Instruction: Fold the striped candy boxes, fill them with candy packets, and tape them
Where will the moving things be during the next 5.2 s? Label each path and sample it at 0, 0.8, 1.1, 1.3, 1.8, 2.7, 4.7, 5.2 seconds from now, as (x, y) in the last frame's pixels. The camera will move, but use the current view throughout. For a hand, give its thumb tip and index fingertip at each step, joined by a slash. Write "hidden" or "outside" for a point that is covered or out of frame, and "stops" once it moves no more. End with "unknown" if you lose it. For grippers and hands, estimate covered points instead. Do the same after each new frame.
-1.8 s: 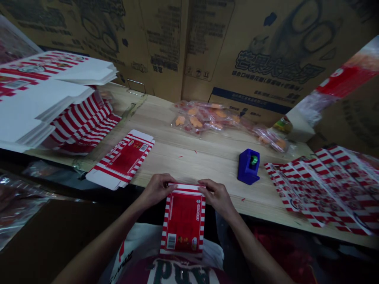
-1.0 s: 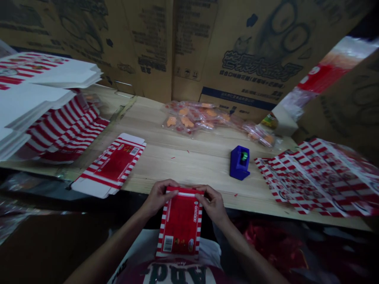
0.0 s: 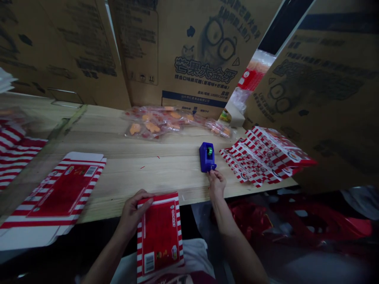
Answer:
red and white striped candy box: (160, 236) (163, 237) (164, 237) (164, 237) (162, 225) (167, 234) hidden hidden
left hand: (153, 199)/(153, 199) (161, 200)/(160, 205) (161, 203)/(161, 207) (161, 213)/(160, 201) (147, 214)/(146, 199) (146, 213)/(145, 192) (95, 189)/(67, 172) (95, 193)/(68, 173)
right hand: (211, 171)/(211, 175) (165, 204)/(170, 197) (165, 210)/(167, 199) (166, 209)/(166, 207) (187, 180)/(177, 180) (178, 188)/(172, 187) unknown

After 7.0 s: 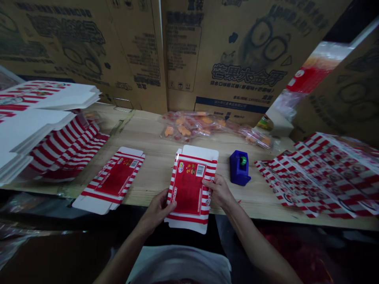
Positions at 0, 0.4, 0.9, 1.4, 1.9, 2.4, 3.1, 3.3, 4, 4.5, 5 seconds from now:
red and white striped candy box: (191, 188) (183, 215) (183, 216) (185, 217) (187, 215) (185, 214) (188, 217) (187, 220) (184, 218) (169, 212) (166, 212)
left hand: (177, 199)/(179, 190) (173, 189)/(171, 174) (175, 184)/(175, 186) (176, 184)/(178, 181) (177, 177)/(172, 188) (176, 177)/(172, 188) (177, 185)/(177, 189) (177, 188)/(177, 193) (175, 192)/(175, 186) (171, 181)/(170, 175) (174, 179)/(174, 176)
right hand: (202, 181)/(200, 175) (199, 195)/(202, 182) (200, 186)/(199, 188) (200, 185)/(198, 184) (193, 181)/(195, 182) (196, 175)/(193, 185) (198, 188)/(201, 187) (199, 190)/(199, 193) (218, 190)/(219, 180) (246, 170)/(243, 172) (244, 183)/(242, 187)

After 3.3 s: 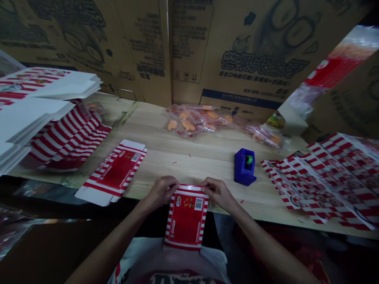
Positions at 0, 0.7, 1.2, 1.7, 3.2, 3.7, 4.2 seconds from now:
red and white striped candy box: (187, 218) (184, 215) (168, 210) (165, 209) hidden hidden (173, 182)
clear packet of orange candy: (267, 136) (267, 136) (267, 136) (267, 136) (267, 136) (256, 130) (246, 126)
left hand: (178, 185)/(178, 190) (176, 189)/(177, 183) (172, 178)/(171, 172) (175, 176)/(175, 173) unknown
right hand: (201, 189)/(201, 191) (220, 190)/(222, 180) (252, 170)/(249, 172) (248, 183)/(246, 187) (263, 120)/(259, 120) unknown

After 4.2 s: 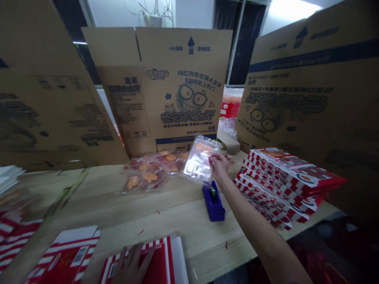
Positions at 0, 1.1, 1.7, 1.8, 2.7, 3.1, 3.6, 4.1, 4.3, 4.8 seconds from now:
red and white striped candy box: (144, 266) outside outside outside outside outside outside outside outside outside
clear packet of orange candy: (200, 159) (191, 234) (192, 230) (192, 231) hidden hidden hidden hidden hidden hidden
left hand: (142, 280)/(151, 249) outside outside/(131, 266) outside/(129, 265) outside/(136, 263) outside/(121, 263) outside/(133, 266) outside outside outside
right hand: (210, 155)/(213, 156) (164, 232)/(162, 231) (163, 239)/(155, 246) (164, 239)/(155, 248) (155, 266)/(153, 250) (163, 271)/(177, 264) (177, 271)/(180, 243) (178, 279)/outside (174, 276)/(180, 283) outside

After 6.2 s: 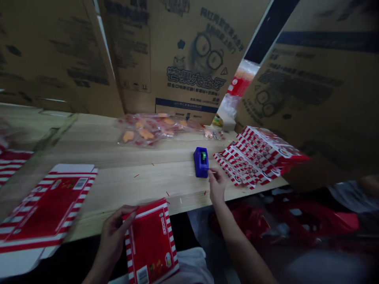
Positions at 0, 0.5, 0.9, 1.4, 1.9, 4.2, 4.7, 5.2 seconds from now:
red and white striped candy box: (150, 245) (151, 240) (155, 242) (162, 243) (161, 243) (249, 136) stops
red and white striped candy box: (44, 211) (44, 211) (44, 211) (44, 211) (44, 211) hidden (83, 184) (140, 182)
left hand: (135, 212)/(134, 212) (140, 213)/(140, 211) (144, 211)/(143, 216) (156, 208)/(156, 212) (157, 212)/(158, 208) unknown

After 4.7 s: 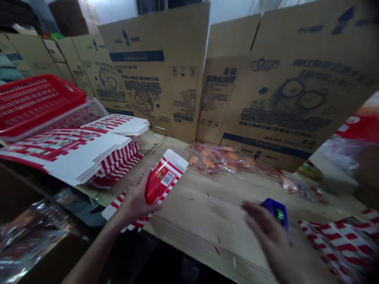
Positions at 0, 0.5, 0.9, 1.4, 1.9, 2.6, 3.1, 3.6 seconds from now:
red and white striped candy box: (159, 186) (197, 207) (197, 233) (206, 232) (194, 263) (194, 272) (194, 270) (193, 276)
left hand: (159, 201)/(149, 167) (193, 229)/(187, 188) (191, 222)/(189, 216) (191, 240)/(192, 239) (188, 227)/(189, 208) (190, 224)/(190, 216) (190, 224)/(189, 224) (189, 226)/(188, 233)

